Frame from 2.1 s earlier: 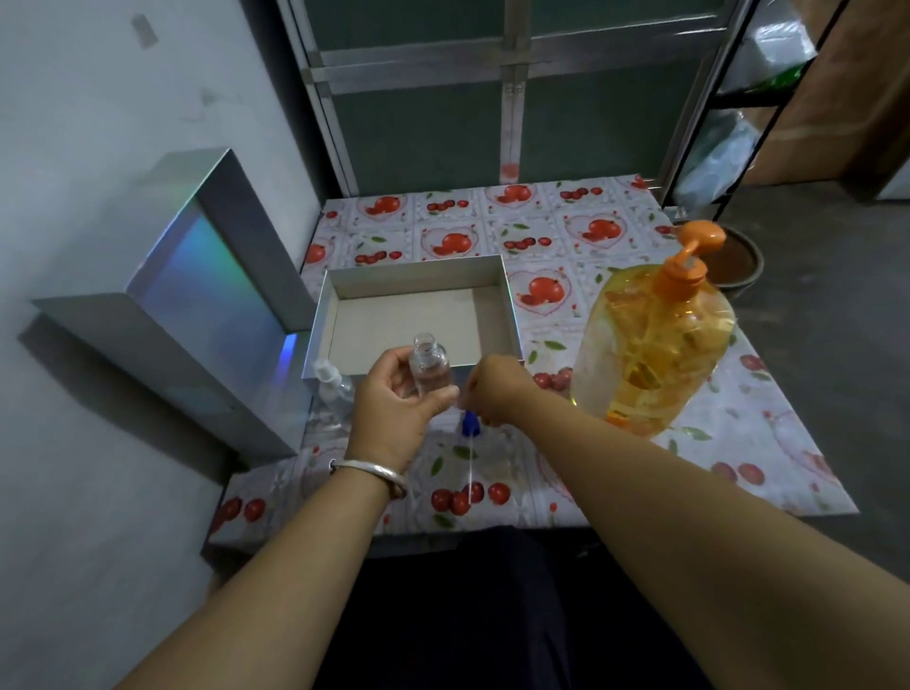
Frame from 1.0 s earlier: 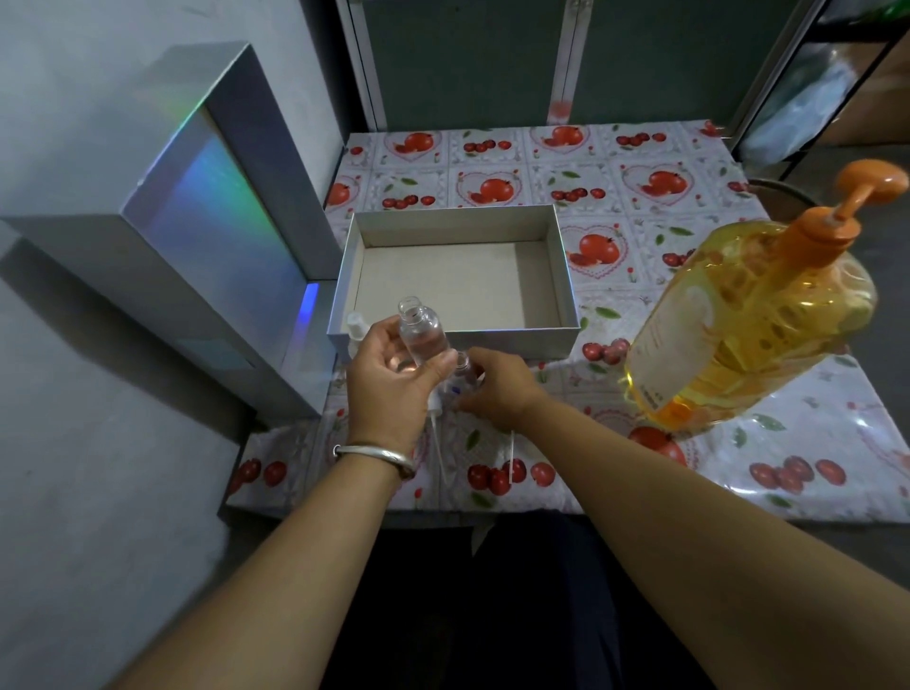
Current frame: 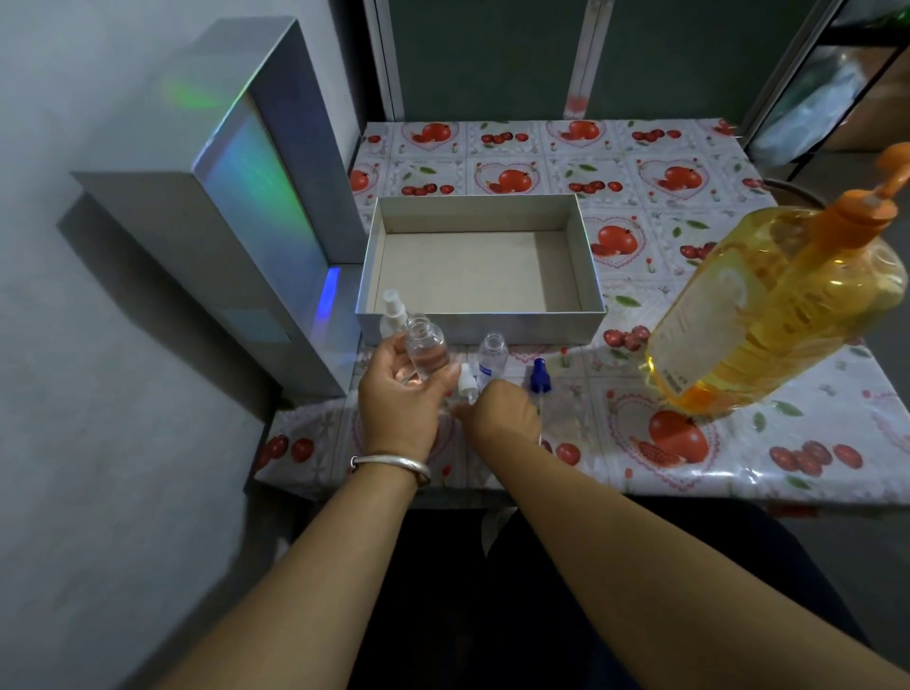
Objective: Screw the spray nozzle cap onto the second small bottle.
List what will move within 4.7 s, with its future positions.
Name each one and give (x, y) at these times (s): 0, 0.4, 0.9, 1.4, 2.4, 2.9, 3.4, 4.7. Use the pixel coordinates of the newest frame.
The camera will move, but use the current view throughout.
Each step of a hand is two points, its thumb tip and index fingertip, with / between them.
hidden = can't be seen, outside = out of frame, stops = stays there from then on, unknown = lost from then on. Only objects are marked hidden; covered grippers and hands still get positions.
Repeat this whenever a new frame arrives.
small clear plastic bottle: (427, 349) (420, 343) (512, 290) (597, 273) (603, 261) (613, 250) (627, 219) (606, 221)
white spray nozzle cap: (466, 381) (507, 333) (581, 244) (765, 86) (691, 152) (668, 163) (690, 113) (661, 125)
left hand: (455, 365)/(425, 332) (448, 358)/(421, 326) (539, 309)/(511, 269) (606, 300)/(599, 261) (614, 282)/(598, 256) (618, 267)/(611, 240) (631, 238)/(624, 209) (616, 229)/(598, 197)
right hand: (461, 399)/(481, 400) (443, 406)/(435, 411) (550, 290)/(568, 252) (699, 83)/(672, 130) (632, 152)/(619, 205) (609, 187)/(591, 206) (609, 157)/(630, 166) (594, 163)/(613, 163)

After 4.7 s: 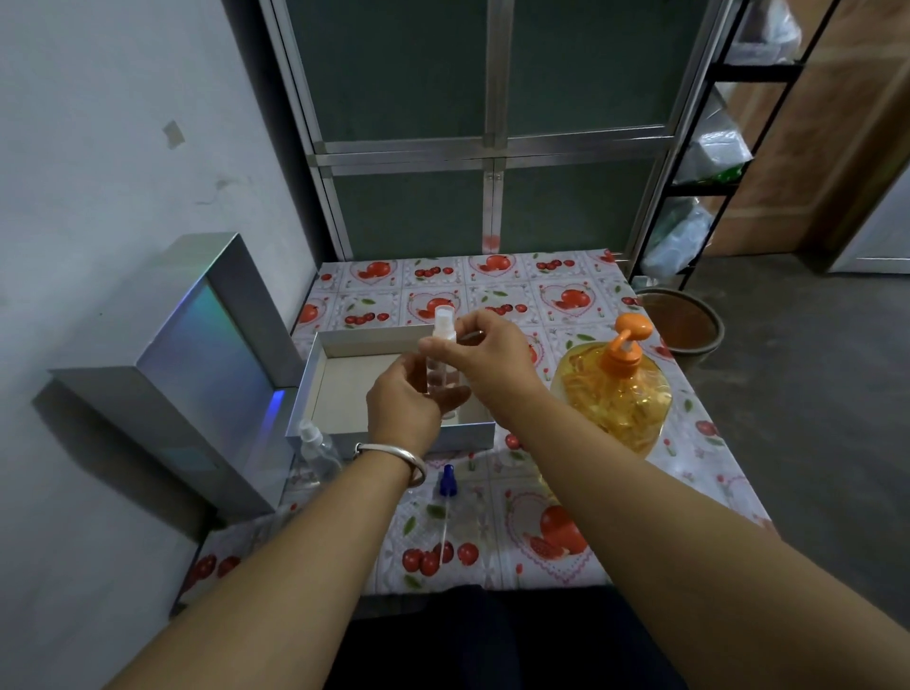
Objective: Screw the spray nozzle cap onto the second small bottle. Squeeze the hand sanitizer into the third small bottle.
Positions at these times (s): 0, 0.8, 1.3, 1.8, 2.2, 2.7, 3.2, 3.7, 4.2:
small clear plastic bottle: (441, 371) (374, 400) (347, 464) (364, 475) stops
white spray nozzle cap: (444, 323) (365, 356) (341, 435) (359, 450) stops
small clear bottle with blue label: hidden (397, 470) (397, 470) (397, 470) (397, 470) (395, 472) (477, 399) (565, 388) (572, 388)
left hand: (453, 375)/(443, 351) (392, 403)/(378, 377) (371, 466)/(349, 451) (379, 473)/(359, 457) (372, 466)/(355, 454) (423, 476)/(383, 460) (498, 404)/(485, 393) (602, 398)/(581, 367) (612, 400)/(592, 372)
right hand: (421, 337)/(438, 334) (351, 376)/(364, 366) (432, 402)/(420, 400) (448, 430)/(435, 428) (448, 431)/(433, 429) (456, 424)/(442, 426) (495, 304)/(477, 299) (593, 284)/(597, 306) (595, 308)/(588, 286)

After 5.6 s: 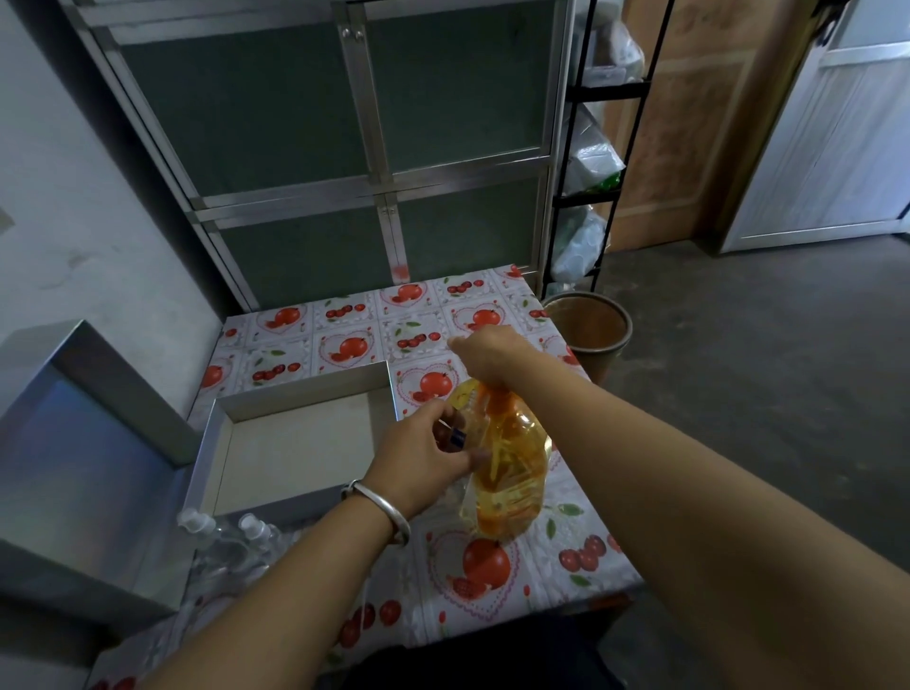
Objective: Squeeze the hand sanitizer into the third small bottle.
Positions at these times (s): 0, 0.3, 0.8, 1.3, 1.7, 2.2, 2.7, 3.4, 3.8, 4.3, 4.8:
right hand: (474, 357)/(452, 331) (470, 364)/(450, 328) (463, 349)/(460, 328) (476, 353)/(464, 326) (476, 358)/(466, 329) (474, 350)/(465, 327) (466, 357)/(467, 342) (474, 358)/(469, 326) (471, 355)/(466, 330) (457, 344)/(464, 348) (442, 341)/(467, 345)

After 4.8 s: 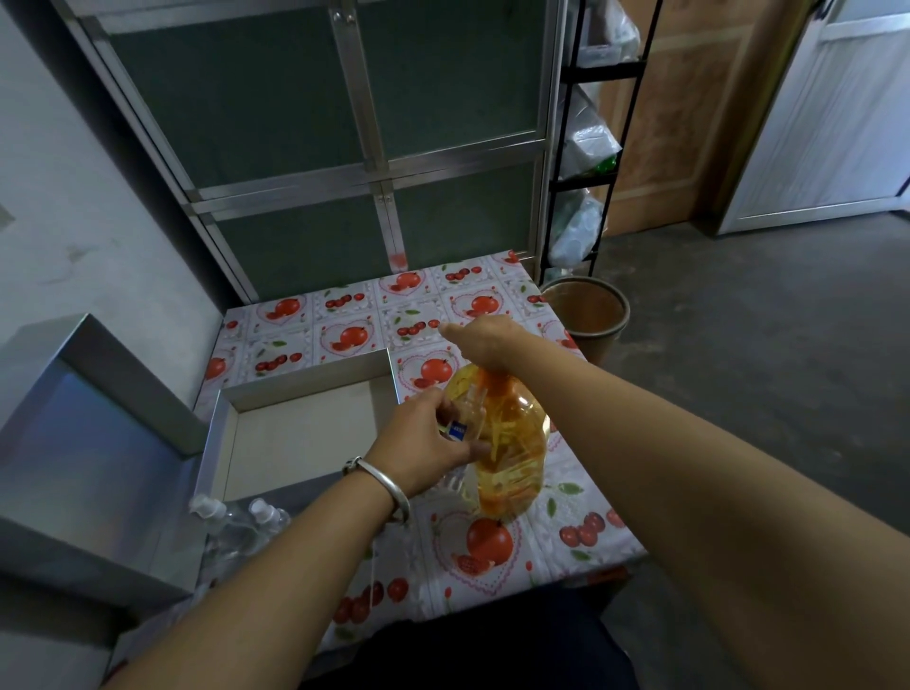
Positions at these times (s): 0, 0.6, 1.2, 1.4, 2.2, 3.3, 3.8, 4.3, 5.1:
small clear bottle with blue label: (456, 427) (462, 422) (461, 425) (464, 422) (462, 423) (467, 423) (465, 421) (457, 416) (447, 403)
left hand: (495, 438)/(463, 409) (501, 434)/(466, 406) (502, 436)/(465, 410) (502, 433)/(467, 405) (500, 435)/(464, 409) (506, 435)/(467, 408) (504, 433)/(466, 408) (497, 425)/(458, 404) (485, 415)/(450, 392)
right hand: (442, 325)/(466, 329) (468, 327)/(473, 319) (442, 324)/(461, 354) (451, 324)/(461, 352) (462, 335)/(459, 340) unknown

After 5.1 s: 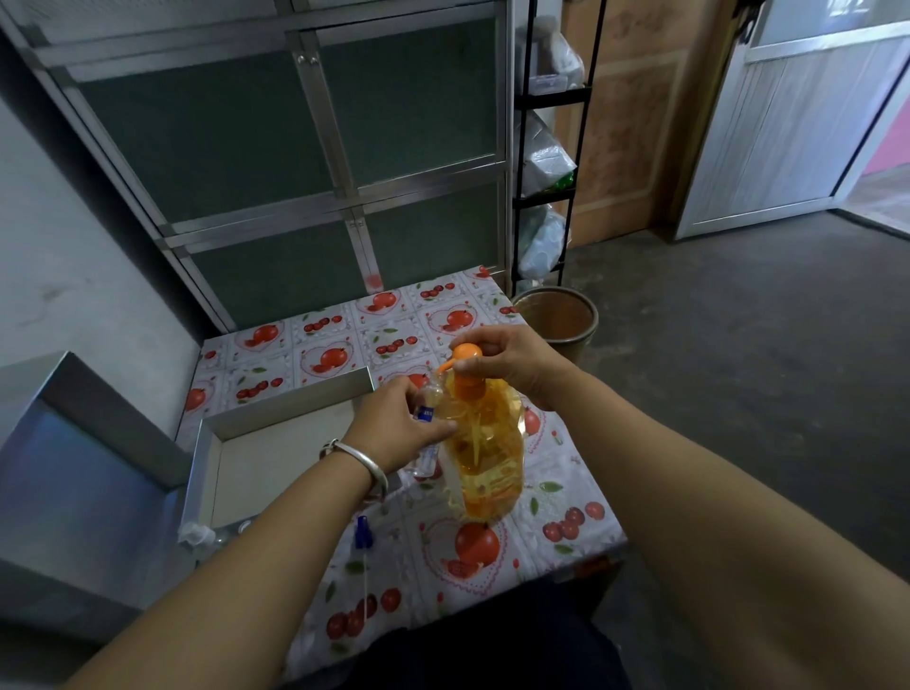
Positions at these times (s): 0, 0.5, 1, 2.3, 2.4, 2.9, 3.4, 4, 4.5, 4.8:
right hand: (450, 363)/(448, 345) (447, 292)/(447, 308) (451, 330)/(454, 339) (441, 330)/(456, 347) (437, 325)/(455, 345) (428, 324)/(450, 336) (428, 323)/(447, 334) (440, 327)/(451, 344) stops

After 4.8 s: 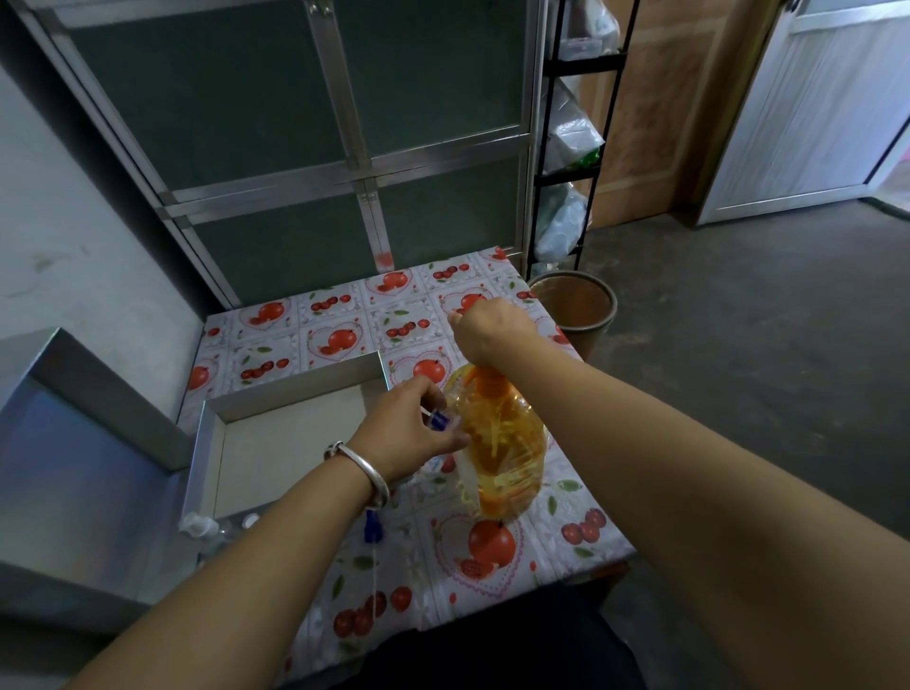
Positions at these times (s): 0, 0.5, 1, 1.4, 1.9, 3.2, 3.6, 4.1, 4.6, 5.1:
right hand: (460, 313)/(473, 338) (455, 311)/(472, 334) (454, 310)/(465, 324) (452, 309)/(469, 327) (455, 307)/(469, 315) (456, 308)/(466, 319) (455, 310)/(466, 322) (467, 310)/(457, 295) (460, 316)/(455, 305) (463, 320)/(464, 324)

